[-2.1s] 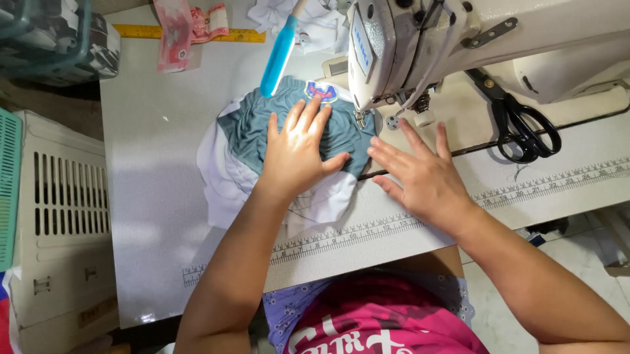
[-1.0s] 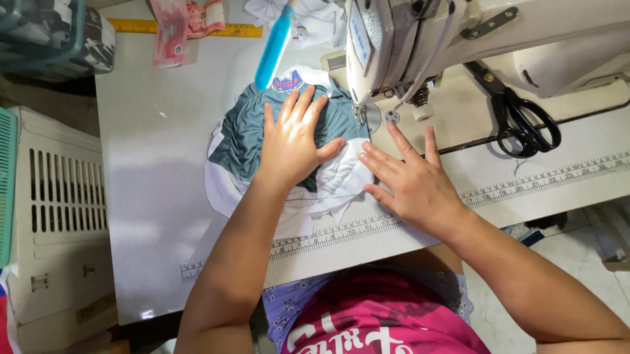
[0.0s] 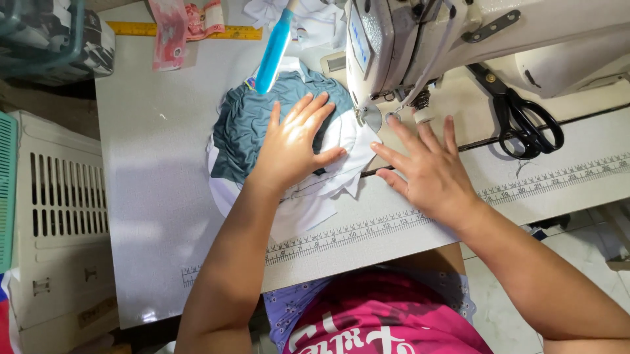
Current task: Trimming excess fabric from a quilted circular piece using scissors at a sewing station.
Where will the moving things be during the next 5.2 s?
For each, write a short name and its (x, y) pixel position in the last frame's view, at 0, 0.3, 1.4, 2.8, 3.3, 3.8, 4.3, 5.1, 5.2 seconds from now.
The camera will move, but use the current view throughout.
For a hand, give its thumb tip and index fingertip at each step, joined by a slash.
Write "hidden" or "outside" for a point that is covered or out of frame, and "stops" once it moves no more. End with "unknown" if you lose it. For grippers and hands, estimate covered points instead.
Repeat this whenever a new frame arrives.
teal and white quilted round fabric piece: (290, 146) (291, 146) (309, 171) (306, 181) (297, 179) (306, 180) stops
left hand: (343, 153)/(332, 107) (341, 147)/(325, 101) (338, 145)/(298, 129) (273, 128)/(274, 101) (235, 117)/(231, 128) (254, 115)/(245, 116) (236, 108)/(230, 112) (350, 165)/(339, 110) (355, 171)/(345, 112)
right hand: (378, 173)/(374, 143) (367, 173)/(364, 143) (415, 132)/(411, 112) (351, 225)/(332, 194) (352, 225)/(338, 208) (354, 226)/(338, 207) (357, 227)/(341, 209) (421, 200)/(398, 178) (431, 191)/(405, 171)

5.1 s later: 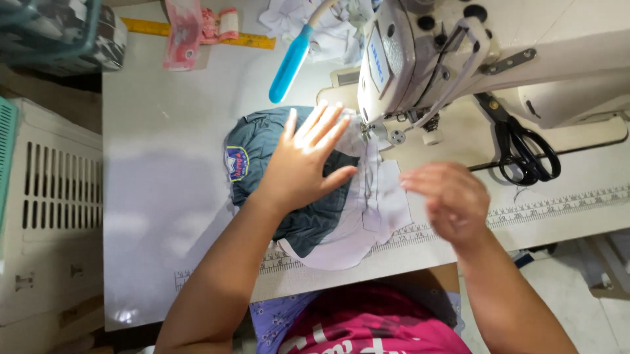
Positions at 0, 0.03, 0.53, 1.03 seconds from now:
left hand: (354, 173)/(348, 119) (359, 179)/(354, 122) (364, 194)/(359, 130) (356, 174)/(345, 119)
right hand: (423, 212)/(401, 189) (434, 204)/(409, 183) (454, 162)/(429, 153) (447, 160)/(424, 157)

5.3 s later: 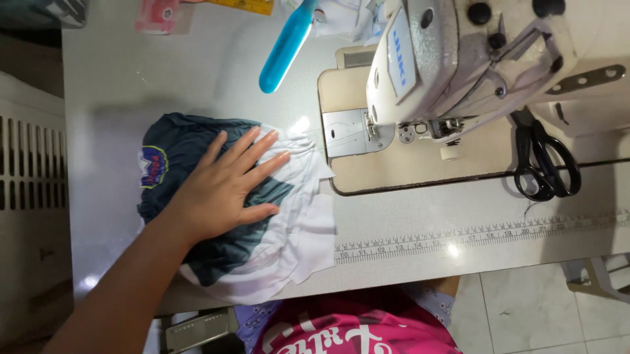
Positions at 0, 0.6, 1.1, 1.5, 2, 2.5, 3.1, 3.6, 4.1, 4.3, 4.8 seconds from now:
teal and white quilted round fabric piece: (236, 205) (223, 215) (211, 216) (214, 210) (214, 212) (212, 220) (201, 222) (212, 217) (207, 216) stops
large black tailor's scissors: (534, 140) (527, 136) (533, 250) (363, 270) (323, 222) (326, 224) (336, 250) (341, 249) (339, 250) (355, 245) (365, 212)
left hand: (276, 209)/(287, 156) (291, 156)/(298, 121) (280, 157)/(269, 154) (287, 165)/(280, 159) (286, 165)/(284, 155) (267, 149)/(267, 140) (267, 153)/(266, 159) (288, 159)/(270, 163) (271, 153)/(266, 159) (271, 153)/(260, 163) (265, 144)/(254, 155)
right hand: (595, 159)/(586, 144) (524, 174)/(542, 164) (557, 315)/(550, 280) (410, 328)/(389, 311) (356, 254)/(351, 259) (356, 253)/(352, 257) (381, 300)/(364, 289) (402, 281)/(367, 293) (397, 288)/(365, 294) (384, 298)/(377, 282) (384, 272)/(405, 240)

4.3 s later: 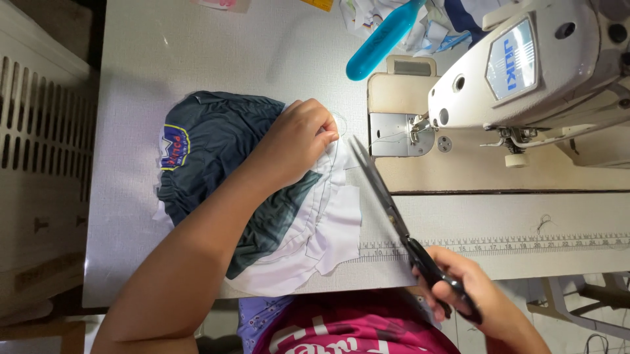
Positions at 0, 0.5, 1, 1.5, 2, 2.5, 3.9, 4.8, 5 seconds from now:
teal and white quilted round fabric piece: (260, 192) (259, 190) (259, 191) (261, 192) (265, 192) (277, 121) (284, 161) (277, 160) (277, 161)
large black tailor's scissors: (404, 234) (412, 203) (413, 193) (426, 199) (443, 232) (464, 234) (430, 268) (415, 266) (415, 258)
left hand: (330, 135)/(321, 142) (329, 123)/(319, 133) (333, 125)/(323, 132) (312, 103)/(315, 89) (278, 107)/(267, 103) (280, 219)/(288, 222) (285, 246)/(293, 238) (286, 238)/(291, 232) (286, 245)/(291, 238)
right hand: (429, 288)/(414, 273) (422, 264)/(444, 234) (431, 250)/(448, 220) (435, 258)/(452, 235) (463, 295)/(460, 266) (483, 297)/(478, 270) (464, 329)/(459, 286) (453, 320)/(451, 269) (456, 315)/(455, 261)

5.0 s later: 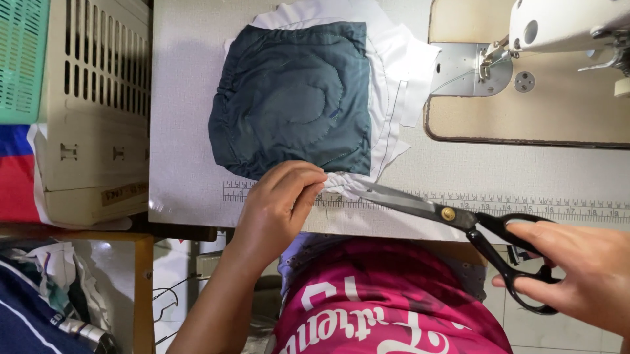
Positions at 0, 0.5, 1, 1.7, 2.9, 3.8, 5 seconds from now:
large black tailor's scissors: (463, 219) (443, 207) (437, 205) (451, 229) (468, 216) stops
left hand: (318, 185)/(324, 179) (312, 181)/(314, 176) (306, 180)/(311, 177) (320, 210)/(323, 206) (335, 203)/(334, 208) (336, 216)/(332, 222) (333, 188)/(332, 192)
right hand: (503, 283)/(511, 225) (488, 259)/(492, 213) (497, 247)/(487, 211) (505, 278)/(504, 230) (506, 275)/(515, 227) (504, 275)/(510, 228) (514, 272)/(519, 223)

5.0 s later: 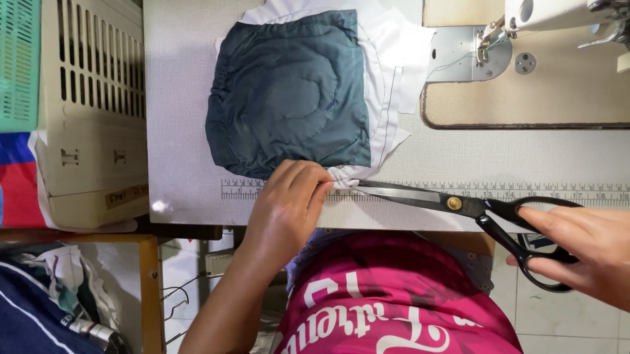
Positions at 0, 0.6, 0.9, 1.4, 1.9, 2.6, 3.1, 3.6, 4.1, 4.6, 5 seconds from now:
large black tailor's scissors: (470, 206) (460, 199) (456, 198) (464, 206) (458, 201) (463, 200) (465, 192) (467, 198) (464, 200) (460, 199) (453, 196)
left hand: (329, 183)/(329, 187) (332, 179)/(329, 186) (332, 180)/(329, 187) (331, 242)/(330, 243) (328, 180)/(327, 180) (304, 192)/(308, 190) (336, 194)/(333, 191) (335, 186)/(336, 189) (341, 189)/(338, 186) (331, 180)/(331, 187) (331, 179)/(331, 186)
right hand: (521, 261)/(525, 211) (517, 250)/(518, 200) (519, 247)/(515, 199) (519, 253)/(519, 207) (516, 250)/(514, 200) (516, 254)/(518, 200) (511, 248)/(520, 195) (516, 254)/(524, 200) (515, 255)/(520, 201) (516, 251)/(518, 200) (515, 244)/(511, 197)

